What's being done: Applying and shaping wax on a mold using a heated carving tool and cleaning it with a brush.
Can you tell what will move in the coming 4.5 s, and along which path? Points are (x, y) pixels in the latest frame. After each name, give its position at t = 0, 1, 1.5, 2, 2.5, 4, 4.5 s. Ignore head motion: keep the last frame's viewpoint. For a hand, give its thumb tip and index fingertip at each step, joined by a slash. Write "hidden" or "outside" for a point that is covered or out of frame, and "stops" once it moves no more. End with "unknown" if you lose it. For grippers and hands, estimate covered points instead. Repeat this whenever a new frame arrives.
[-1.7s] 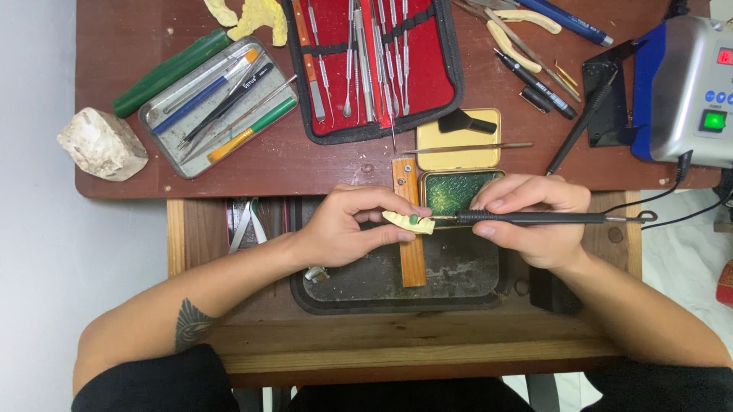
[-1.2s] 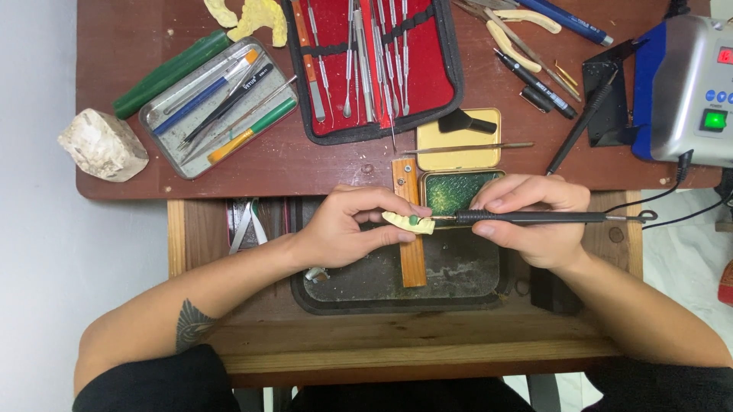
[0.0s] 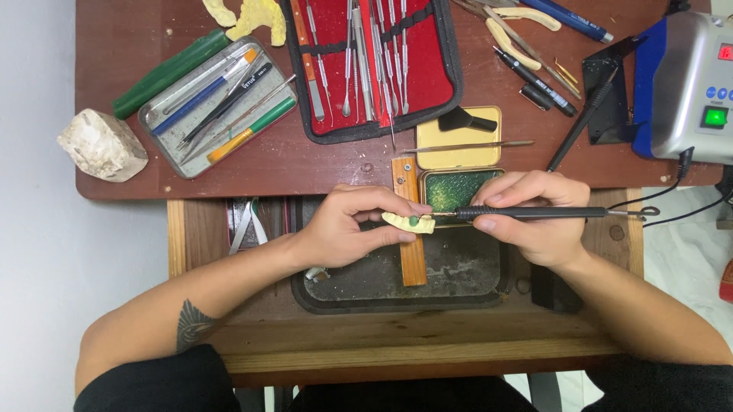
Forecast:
yellow dental mold with green wax spot: (409, 223) (409, 225) (410, 224) (410, 225) (406, 218) (401, 212) (398, 205)
black corded heated wax carving pen: (529, 213) (530, 212) (530, 211) (560, 190) (553, 190) (543, 193) (543, 192)
left hand: (418, 239)/(418, 219) (417, 239)/(417, 220) (417, 239)/(418, 220) (414, 240)/(415, 222) (411, 233)/(415, 212) (405, 222)/(404, 208) (399, 220)/(386, 197)
right hand: (476, 221)/(491, 205) (476, 222)/(491, 205) (475, 220)/(490, 204) (509, 192)/(526, 177) (491, 186)/(506, 177) (488, 187)/(499, 180) (489, 186)/(498, 180)

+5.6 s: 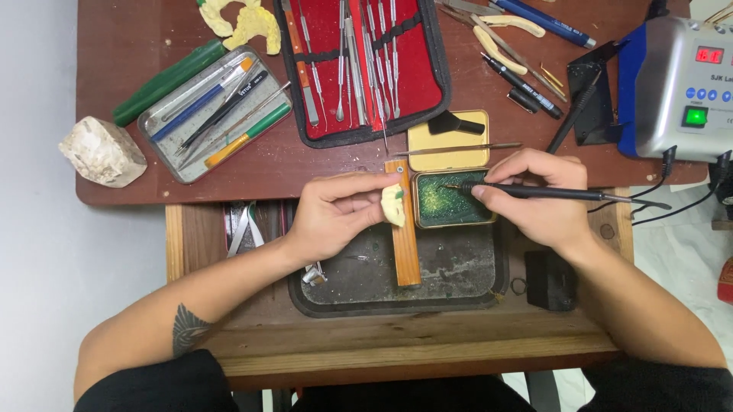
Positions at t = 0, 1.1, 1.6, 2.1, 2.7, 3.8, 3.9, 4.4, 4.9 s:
yellow dental mold with green wax spot: (393, 205) (399, 220) stops
left hand: (393, 210)/(394, 175) (403, 226)/(404, 196) (404, 225)/(406, 190) (406, 227)/(408, 195) (405, 228)/(405, 197) stops

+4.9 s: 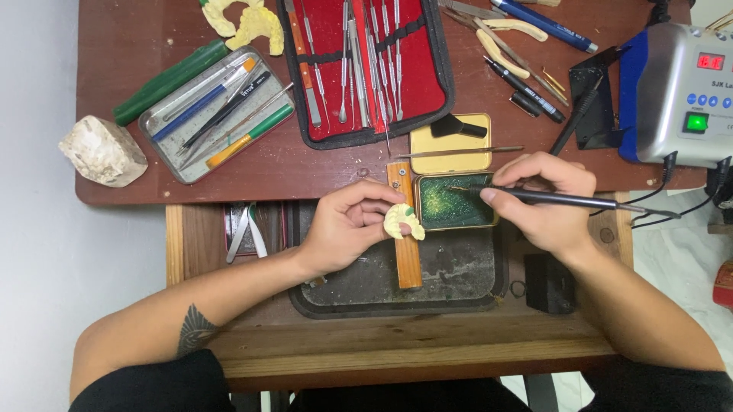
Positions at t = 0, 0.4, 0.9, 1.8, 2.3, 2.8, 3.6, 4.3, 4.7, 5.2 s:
black corded heated wax carving pen: (542, 197) (514, 227) (507, 229) (505, 228) (506, 227) (507, 227) stops
left hand: (405, 230)/(403, 198) (411, 234)/(404, 206) (413, 237)/(404, 211) stops
right hand: (483, 189)/(494, 183) (463, 223)/(481, 214) (457, 226)/(474, 220) (456, 226)/(472, 221) (456, 224)/(471, 219) (456, 224)/(472, 218) (457, 223)/(475, 217) stops

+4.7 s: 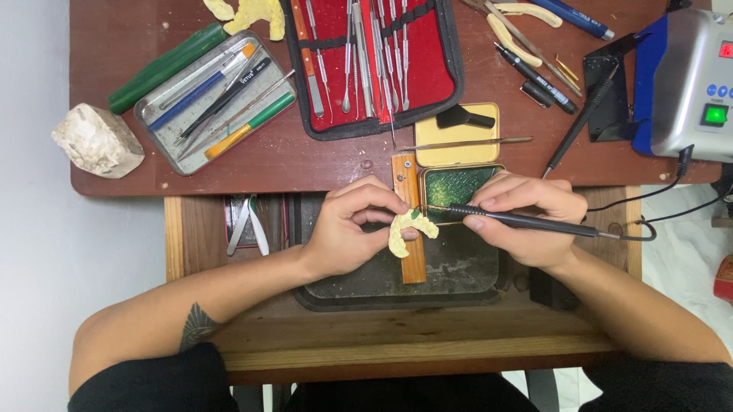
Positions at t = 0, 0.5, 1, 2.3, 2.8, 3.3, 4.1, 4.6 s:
yellow dental mold with green wax spot: (410, 225) (408, 225) (408, 225) (406, 228) (400, 205) (401, 215) (376, 215) (382, 211)
black corded heated wax carving pen: (519, 221) (519, 218) (520, 218) (565, 194) hidden hidden hidden outside
left hand: (419, 231)/(408, 208) (417, 231)/(407, 211) (416, 231)/(407, 211) (407, 226)/(403, 202) (401, 225)/(382, 197) (407, 226)/(398, 207) (400, 221)/(393, 215) (403, 225)/(398, 205)
right hand: (466, 216)/(483, 210) (466, 216)/(484, 208) (467, 216)/(483, 208) (509, 181)/(523, 179) unknown

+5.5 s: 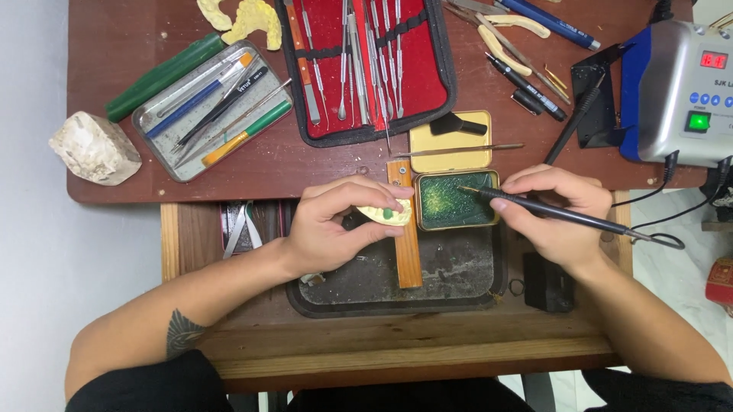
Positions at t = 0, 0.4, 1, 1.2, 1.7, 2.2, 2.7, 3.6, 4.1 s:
yellow dental mold with green wax spot: (388, 214) (397, 220) (402, 225) (402, 221) (405, 224) (408, 218) (411, 222) (413, 218) (411, 213)
left hand: (402, 230)/(394, 208) (406, 239)/(404, 215) (409, 245)/(407, 223) (406, 234)/(406, 217) (408, 239)/(407, 220) (406, 232)/(409, 214) (408, 236)/(410, 221) (405, 231)/(412, 214) (402, 223)/(410, 205)

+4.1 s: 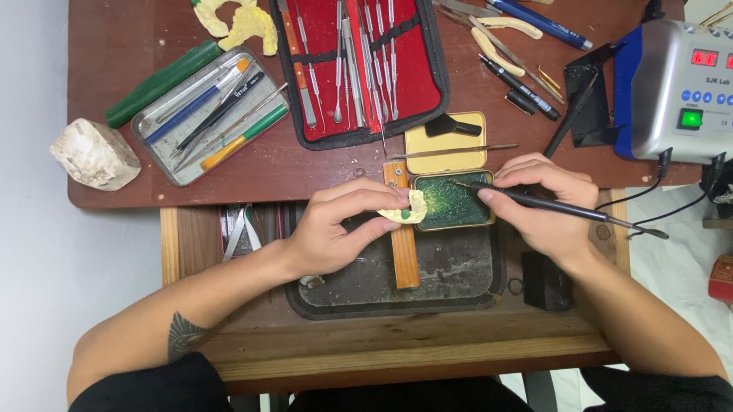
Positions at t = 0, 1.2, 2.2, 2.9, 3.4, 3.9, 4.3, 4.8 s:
yellow dental mold with green wax spot: (405, 213) (405, 211) (401, 211) (406, 219) (407, 223) (408, 230) stops
black corded heated wax carving pen: (536, 201) (535, 201) (537, 202) (547, 229) (521, 220) stops
left hand: (397, 224)/(405, 206) (396, 221)/(402, 204) (403, 228)/(400, 198) (397, 234)/(399, 213) (399, 239)/(399, 217) (402, 245)/(400, 224) stops
right hand: (482, 188)/(496, 184) (482, 188)/(495, 184) (483, 187)/(498, 185) (500, 239)/(509, 215) (477, 232)/(484, 211) stops

